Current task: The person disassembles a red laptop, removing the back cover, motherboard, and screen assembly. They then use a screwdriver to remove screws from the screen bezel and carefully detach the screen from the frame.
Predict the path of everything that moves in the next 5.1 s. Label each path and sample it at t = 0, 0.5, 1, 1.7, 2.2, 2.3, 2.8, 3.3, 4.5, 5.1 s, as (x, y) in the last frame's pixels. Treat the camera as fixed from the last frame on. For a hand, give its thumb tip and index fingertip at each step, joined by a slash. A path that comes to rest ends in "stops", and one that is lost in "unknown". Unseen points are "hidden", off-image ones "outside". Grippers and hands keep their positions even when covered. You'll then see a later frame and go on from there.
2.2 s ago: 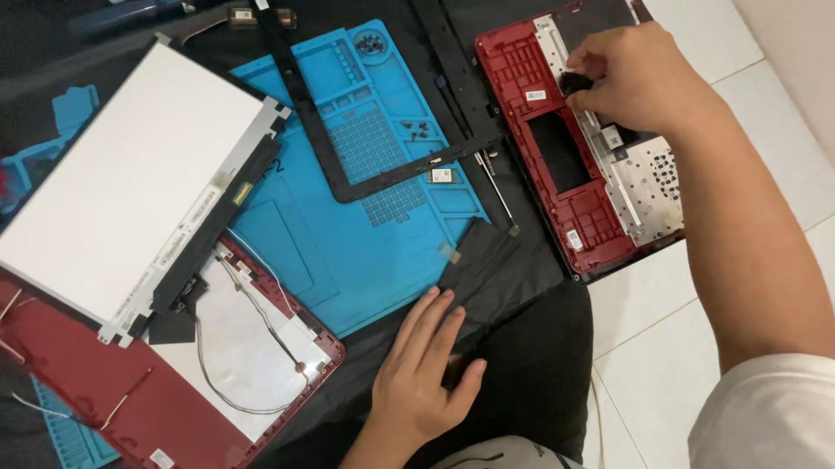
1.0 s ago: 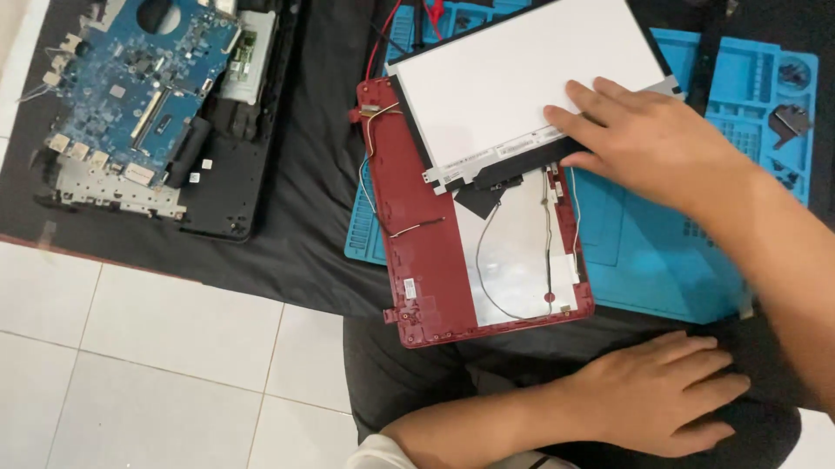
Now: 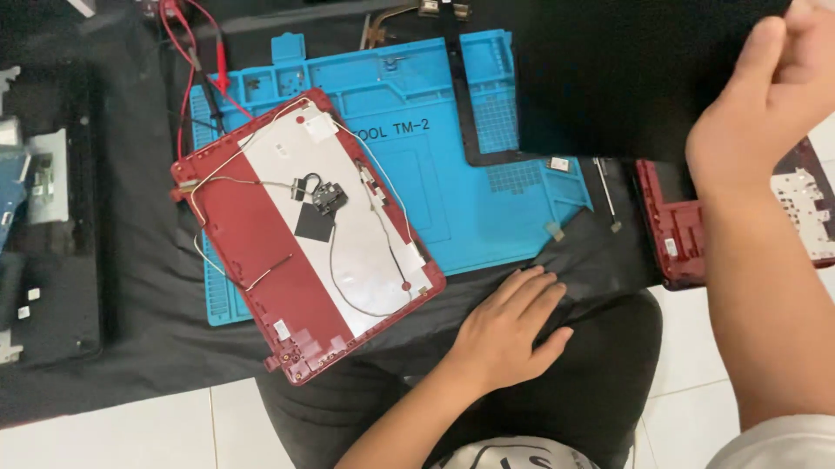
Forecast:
laptop LCD panel: (639, 76) (499, 83) (468, 80) stops
red laptop lid with foil lining: (308, 237) (308, 237) (308, 237) (308, 237) (308, 237) (308, 237) (308, 237) (308, 237) (308, 237) (255, 221)
black screwdriver with blue cap: (604, 182) (604, 182) (604, 182) (619, 166) (625, 199) (621, 199) (605, 220) hidden (151, 240) (245, 161)
small black hinge bracket: (329, 198) (329, 198) (329, 198) (329, 198) (329, 198) (329, 198) (329, 198) (329, 198) (292, 212) (342, 165)
left hand: (566, 332)/(559, 288) (559, 334)/(554, 290) (562, 332)/(555, 289) (576, 234)/(577, 183) (566, 198)/(563, 153) (566, 198)/(563, 152) (565, 191)/(560, 149) (592, 188)/(586, 168) (263, 327)/(229, 293) (269, 315)/(238, 288)
right hand: (733, 56)/(720, 55) (579, 69)/(569, 65) (608, 157)/(597, 137) (598, 184)/(604, 168) (607, 217)/(610, 200) (607, 219)/(609, 204) (613, 207)/(623, 190) (645, 236)/(639, 205) (312, 231)/(297, 194) (385, 174)/(367, 162)

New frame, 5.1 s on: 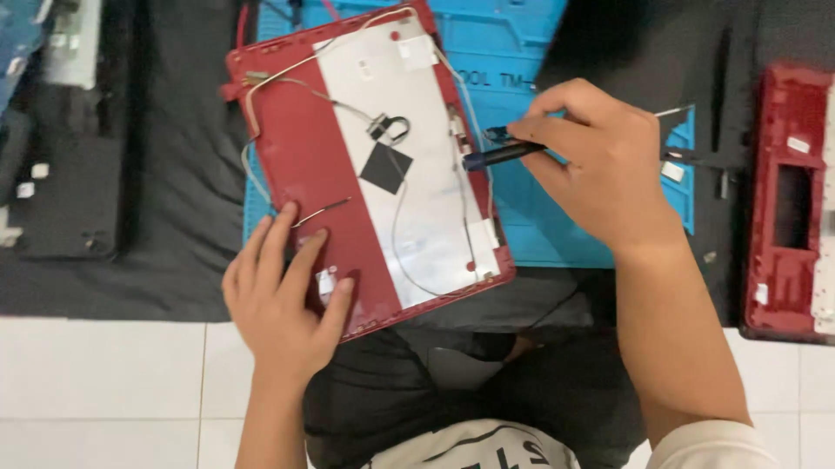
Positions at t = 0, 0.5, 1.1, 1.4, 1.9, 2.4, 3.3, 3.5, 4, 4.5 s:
laptop LCD panel: (626, 52) (626, 52) (626, 52) (626, 52) (638, 44) (769, 15) outside (759, 12) (734, 14) (752, 14)
black screen bezel: (691, 111) (691, 111) (691, 111) (691, 111) (691, 111) (691, 111) (691, 111) (692, 82) (800, 83) (832, 60)
red laptop lid with foil lining: (370, 169) (354, 166) (361, 164) (358, 153) stops
black screwdriver with blue cap: (555, 142) (755, 163) outside (806, 208) (755, 241) (759, 242) (788, 79) (801, 160) outside (819, 178)
small black hinge bracket: (500, 133) hidden hidden hidden (770, 194) (781, 195) (762, 72) (721, 89) stops
left hand: (348, 275)/(320, 236) (342, 277)/(318, 239) (370, 286)/(342, 226) (560, 191)/(613, 145) (601, 105)/(669, 80) (729, 7)/outside outside (722, 38)/(764, 30) (708, 136)/(752, 54) (720, 63)/(754, 22)
right hand: (528, 152)/(518, 134) (729, 158)/(745, 140) outside (784, 199)/(798, 186) (737, 222)/(751, 209) (742, 225)/(754, 211) (757, 76)/(776, 58) (754, 170)/(779, 132) (797, 149)/(820, 118) (791, 165)/(804, 147)

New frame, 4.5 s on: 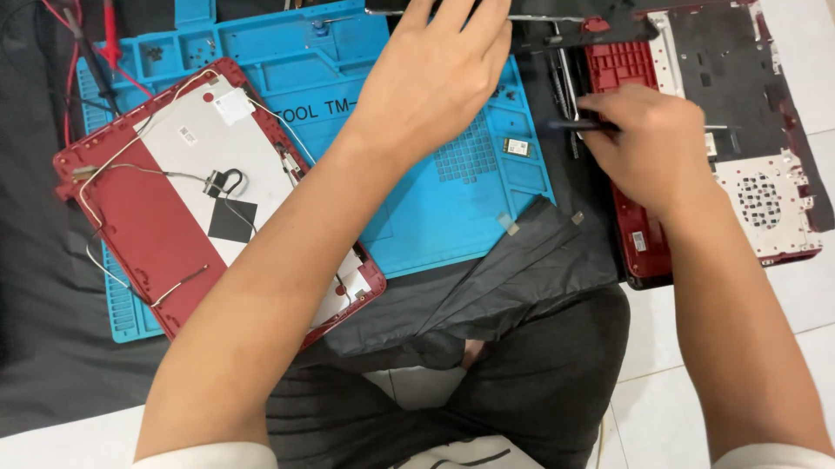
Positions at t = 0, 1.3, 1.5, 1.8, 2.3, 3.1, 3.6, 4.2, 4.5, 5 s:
laptop LCD panel: (502, 9) (490, 9) (501, 10) (498, 4) (489, 10) (495, 7) (501, 4) outside (459, 28) (471, 50)
black screen bezel: (574, 29) (561, 41) (577, 32) (568, 22) (554, 28) (557, 23) (564, 22) (552, 21) (519, 72) (508, 76)
black screwdriver with blue cap: (616, 126) (596, 173) (584, 137) (543, 116) (545, 93) (553, 59) (552, 98) (551, 154) (654, 304) (658, 339)
small black hinge bracket: (482, 80) (482, 80) (482, 80) (482, 80) (482, 80) hidden hidden hidden (612, 259) (647, 287)
left hand: (474, 59)/(483, 19) (478, 78)/(481, 46) (473, 73)/(474, 44) (456, 57)/(455, 36) (455, 61)/(452, 41) (458, 56)/(459, 40) (464, 55)/(460, 38) (477, 71)/(477, 41) (474, 168)/(476, 138) (481, 189)/(472, 168)
right hand: (593, 122)/(592, 104) (577, 174)/(567, 154) (557, 146)/(551, 130) (513, 124)/(519, 112) (528, 105)/(521, 88) (492, 48)/(492, 38) (488, 55)/(486, 42) (548, 151)/(540, 133) (611, 252)/(626, 245) (621, 286)/(649, 282)

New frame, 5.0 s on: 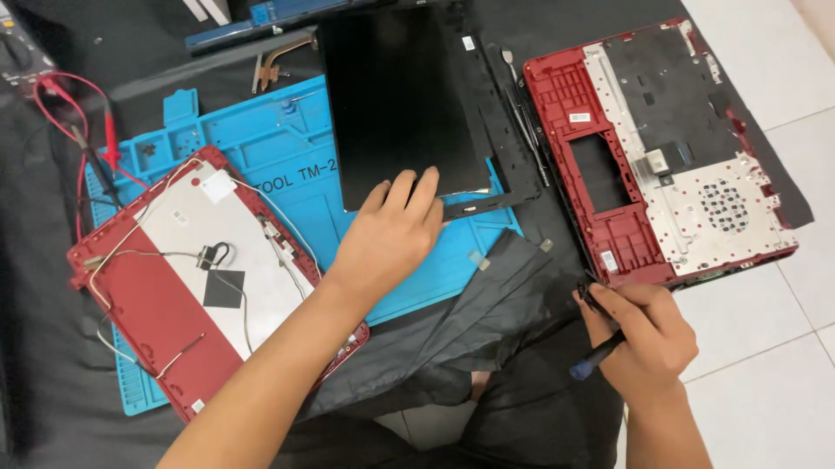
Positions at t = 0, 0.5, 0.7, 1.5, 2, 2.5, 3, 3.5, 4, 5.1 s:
laptop LCD panel: (402, 107) (392, 108) (369, 93) (393, 134) (381, 98) (407, 90) (587, 147) (568, 153) hidden hidden
black screen bezel: (450, 117) (444, 124) (414, 87) (419, 98) (422, 105) (464, 101) (640, 150) (609, 163) hidden hidden
red laptop lid with foil lining: (218, 289) (218, 289) (218, 289) (218, 289) (218, 289) (218, 289) (218, 289) (218, 289) (218, 289) (192, 298)
black screwdriver with blue cap: (620, 339) (534, 292) (358, 181) (213, 56) (386, 3) (517, 44) (737, 92) hidden hidden (221, 201)
small black hinge bracket: (590, 292) (505, 233) (347, 166) hidden hidden hidden hidden hidden hidden hidden
left hand: (434, 222)/(423, 205) (432, 216)/(424, 205) (430, 221)/(424, 201) (473, 206)/(491, 169) (431, 201)/(420, 171) (424, 185)/(426, 159) (610, 243)/(619, 202) (623, 261)/(614, 247) (511, 373)/(499, 350) (77, 249)/(53, 247)
right hand: (581, 293)/(601, 286) (520, 232)/(531, 216) (388, 164)/(386, 145) (246, 88)/(234, 56) (398, 46)/(449, 14) (489, 70)/(487, 69) (683, 121)/(676, 100) unknown

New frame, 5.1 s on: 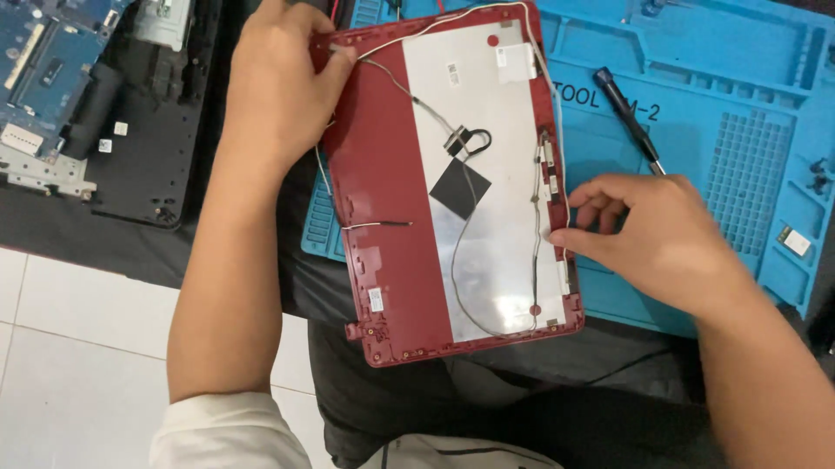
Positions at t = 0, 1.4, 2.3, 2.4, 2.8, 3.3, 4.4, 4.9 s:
red laptop lid with foil lining: (446, 185) (534, 211) (527, 219) stops
left hand: (342, 51)/(321, 33) (395, 103)/(375, 105) (483, 179)/(493, 132) (484, 179)/(497, 132) (483, 182)/(502, 126) (496, 179)/(513, 130) (502, 182)/(512, 133) (504, 183)/(527, 132)
right hand: (556, 239)/(582, 214) (669, 121)/(686, 98) (566, 144)/(574, 108) (548, 143)/(551, 116) (549, 138)/(542, 133) (554, 138)/(538, 137) (552, 131)/(564, 130) (562, 136)/(559, 131)

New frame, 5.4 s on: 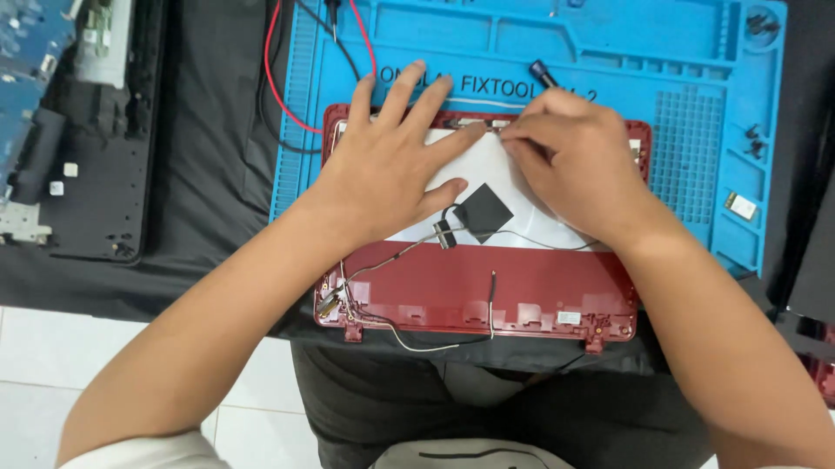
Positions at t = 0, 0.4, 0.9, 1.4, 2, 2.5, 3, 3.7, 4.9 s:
left hand: (461, 185)/(476, 123) (468, 157)/(477, 122) (455, 160)/(488, 117) (485, 194)/(492, 121) (481, 176)/(501, 121) (484, 178)/(504, 125) (487, 181)/(507, 121) (479, 179)/(504, 124) (500, 185)/(522, 113)
right hand: (512, 140)/(506, 128) (510, 139)/(500, 130) (508, 127)/(517, 120) (532, 116)/(532, 107) (538, 117)/(528, 110) (527, 115)/(531, 110) (543, 110)/(541, 108) (558, 126)/(554, 120) (566, 117)/(557, 114)

